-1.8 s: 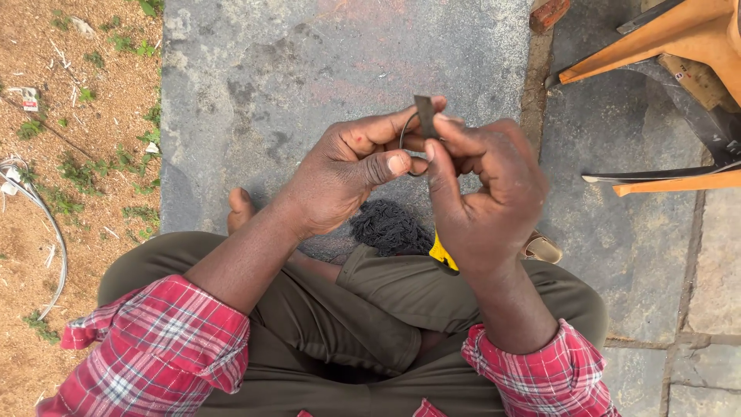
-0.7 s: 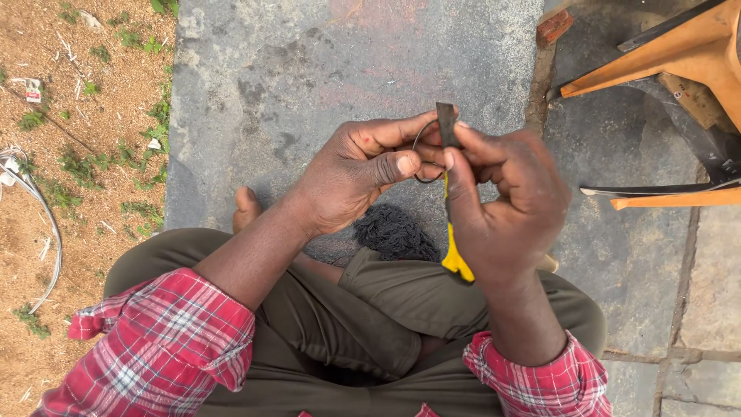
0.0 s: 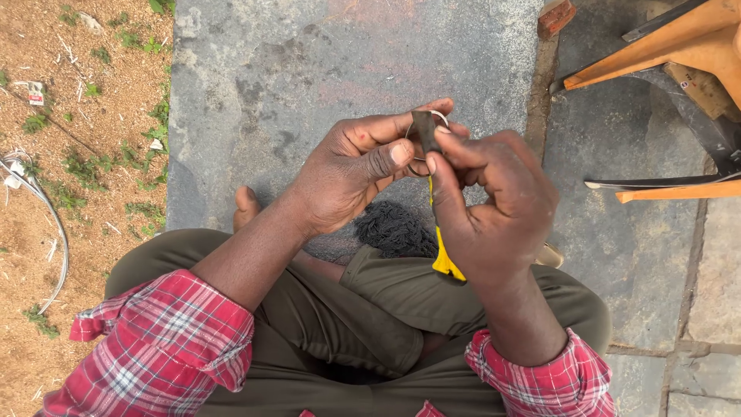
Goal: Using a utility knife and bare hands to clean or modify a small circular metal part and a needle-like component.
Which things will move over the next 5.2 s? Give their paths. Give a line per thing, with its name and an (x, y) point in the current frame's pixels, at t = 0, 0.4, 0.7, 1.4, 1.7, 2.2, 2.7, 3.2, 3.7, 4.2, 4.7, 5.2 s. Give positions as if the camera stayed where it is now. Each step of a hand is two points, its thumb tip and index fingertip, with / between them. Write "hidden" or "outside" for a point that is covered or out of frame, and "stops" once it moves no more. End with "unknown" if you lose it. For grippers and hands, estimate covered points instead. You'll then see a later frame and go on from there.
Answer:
yellow utility knife: (432, 197) (445, 193) (437, 191) (439, 219) (445, 214) (435, 222) (435, 197) (437, 198) (424, 203) (432, 206) (434, 218) (444, 193)
thin metal ring: (425, 138) (427, 145) (419, 144) (425, 150) (427, 151) (409, 149) (415, 148) (415, 146) (420, 142) (422, 153) (419, 149) (423, 154)
left hand: (406, 153)/(442, 109) (403, 168)/(438, 120) (398, 146)/(443, 122) (404, 150)/(450, 130) (403, 156)/(443, 130) (410, 161)/(451, 135) (407, 154)/(448, 120) (389, 153)/(444, 124) (397, 160)/(435, 134) (397, 164)/(437, 127) (397, 162)/(440, 122) (396, 151)/(441, 137)
right hand: (434, 152)/(445, 139) (449, 145)/(462, 135) (440, 147)/(452, 133) (433, 151)/(445, 137) (445, 143)/(457, 126) (431, 151)/(442, 132) (440, 147)/(449, 130) (442, 154)/(451, 130) (423, 162)/(433, 137) (435, 152)/(450, 135) (433, 151)/(447, 137) (445, 147)/(457, 125)

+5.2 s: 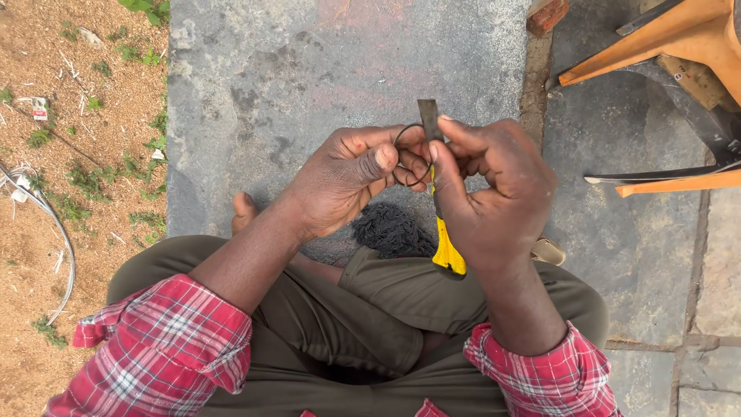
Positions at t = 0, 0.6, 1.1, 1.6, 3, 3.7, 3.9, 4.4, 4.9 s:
yellow utility knife: (434, 191) (427, 202) (429, 199) (442, 218) (423, 192) (409, 198) (410, 197) (415, 194) (420, 202)
left hand: (386, 151)/(431, 136) (383, 142)/(410, 111) (380, 139)/(422, 125) (386, 147)/(428, 131) (406, 172)/(431, 129) (393, 156)/(427, 130) (395, 156)/(429, 137) (381, 141)/(426, 136) (384, 139)/(437, 133)
right hand: (434, 146)/(444, 125) (427, 149)/(435, 127) (430, 146)/(439, 127) (439, 143)/(450, 126) (429, 152)/(445, 135) (409, 160)/(422, 144) (413, 161)/(424, 145) (419, 159)/(431, 143) (425, 154)/(434, 132)

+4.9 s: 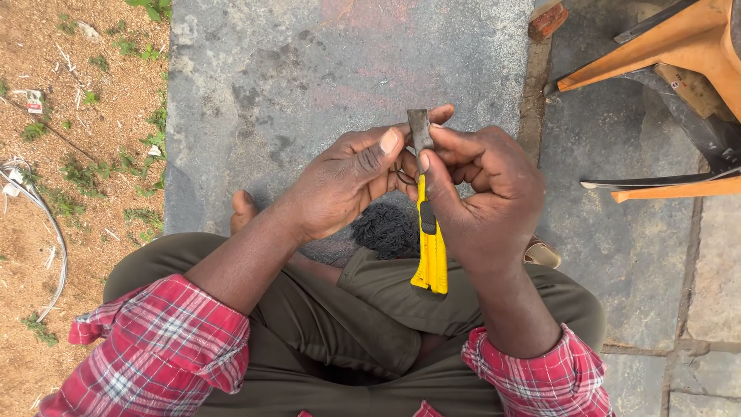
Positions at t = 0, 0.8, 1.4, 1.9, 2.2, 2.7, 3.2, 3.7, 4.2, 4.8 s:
yellow utility knife: (424, 202) (432, 194) (450, 186) (428, 194) (443, 183) (450, 174) (451, 174) (434, 179) (435, 184) (440, 181)
thin metal ring: (409, 159) (421, 152) (423, 149) (419, 159) (398, 140) (418, 130) (420, 142) (419, 139) (414, 140) (421, 149)
left hand: (388, 138)/(441, 133) (398, 161)/(440, 138) (392, 155)/(437, 130) (412, 168)/(449, 151) (412, 151)/(401, 134) (396, 126)/(427, 122) (409, 158)/(412, 91) (413, 169)/(423, 114) (406, 160)/(424, 112) (399, 157)/(425, 119)
right hand: (429, 154)/(439, 132) (440, 152)/(452, 127) (458, 142)/(470, 130) (433, 152)/(445, 137) (447, 144)/(458, 124) (456, 128)/(467, 111) (457, 129)/(467, 113) (438, 137)/(446, 121) (442, 143)/(450, 129) (443, 141)/(454, 126)

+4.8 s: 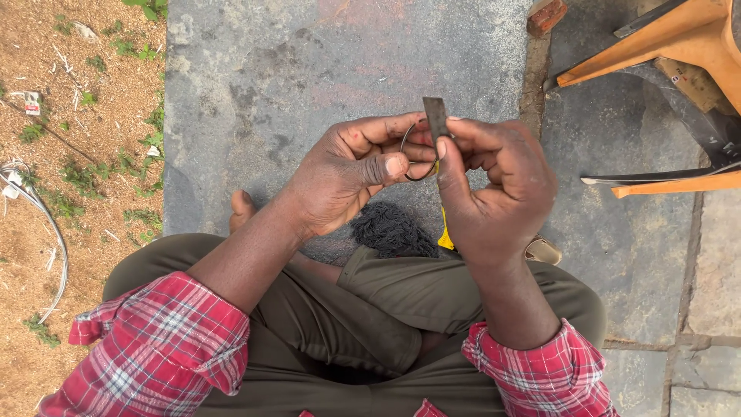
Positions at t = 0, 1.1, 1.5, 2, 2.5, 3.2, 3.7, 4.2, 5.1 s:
yellow utility knife: (439, 181) (425, 191) (400, 176) (425, 173) (392, 172) (455, 175) (458, 175) (429, 133) (457, 163)
thin metal ring: (420, 149) (390, 123) (386, 119) (386, 125) (386, 115) (395, 122) (396, 123) (395, 122) (406, 138)
left hand: (398, 158)/(424, 119) (381, 169)/(394, 88) (372, 156)/(394, 85) (368, 149)/(393, 93) (361, 121)/(389, 76) (386, 145)/(403, 80) (388, 150)/(402, 85) (385, 153)/(399, 80) (397, 164)/(406, 134)
right hand: (441, 140)/(453, 126) (428, 157)/(438, 143) (403, 178)/(415, 165) (426, 151)/(435, 139) (396, 169)/(404, 155) (428, 142)/(437, 137) (430, 145)/(441, 139) (432, 139)/(443, 137) (423, 141)/(429, 135)

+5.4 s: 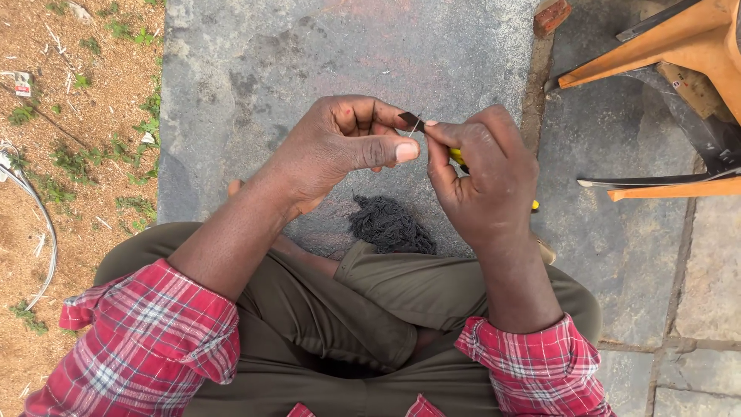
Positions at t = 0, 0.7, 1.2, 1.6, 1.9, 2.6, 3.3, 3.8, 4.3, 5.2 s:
yellow utility knife: (461, 159) (444, 181) (442, 179) (452, 176) (446, 183) (462, 176) (455, 174) (437, 205) (485, 231) (458, 188)
thin metal ring: (415, 129) (404, 134) (403, 144) (402, 142) (410, 152) (427, 167) (422, 153) (420, 157) (474, 201) (435, 168)
left hand: (406, 151)/(410, 129) (393, 159)/(404, 110) (393, 176)/(414, 97) (391, 178)/(413, 87) (408, 192)/(422, 105) (422, 202)/(444, 138) (420, 186)/(425, 116) (421, 202)/(430, 109) (404, 192)/(443, 153) (456, 200)/(446, 123)
right hand: (429, 134)/(437, 131) (409, 164)/(414, 152) (413, 157)/(422, 148) (420, 149)/(429, 144) (416, 157)/(424, 146) (416, 151)/(438, 146) (417, 156)/(433, 152) (414, 173)/(420, 163) (487, 193)/(475, 184) (455, 129)/(449, 127)

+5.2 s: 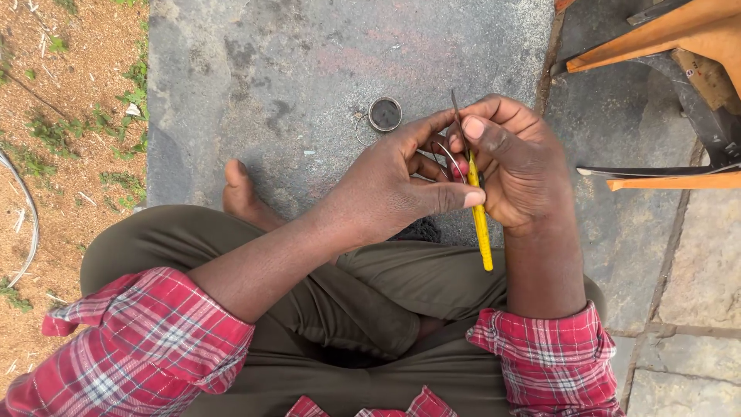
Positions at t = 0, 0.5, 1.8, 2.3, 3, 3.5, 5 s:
yellow utility knife: (475, 185) (500, 167) (484, 171) (480, 178) (531, 185) (573, 190) (561, 195)
thin metal ring: (452, 163) (447, 111) (415, 145) (417, 152) (417, 152) (424, 155) (424, 153)
left hand: (477, 201)/(465, 113) (448, 143)/(455, 60) (433, 120)/(431, 106) (434, 123)/(432, 88) (433, 112)/(425, 142) (438, 117)/(422, 138) (437, 113)/(420, 135)
right hand: (477, 121)/(469, 118) (507, 112)/(513, 92) (426, 164)/(437, 139) (426, 180)/(435, 159) (449, 136)/(460, 129) (440, 131)/(454, 128) (430, 142)/(448, 145)

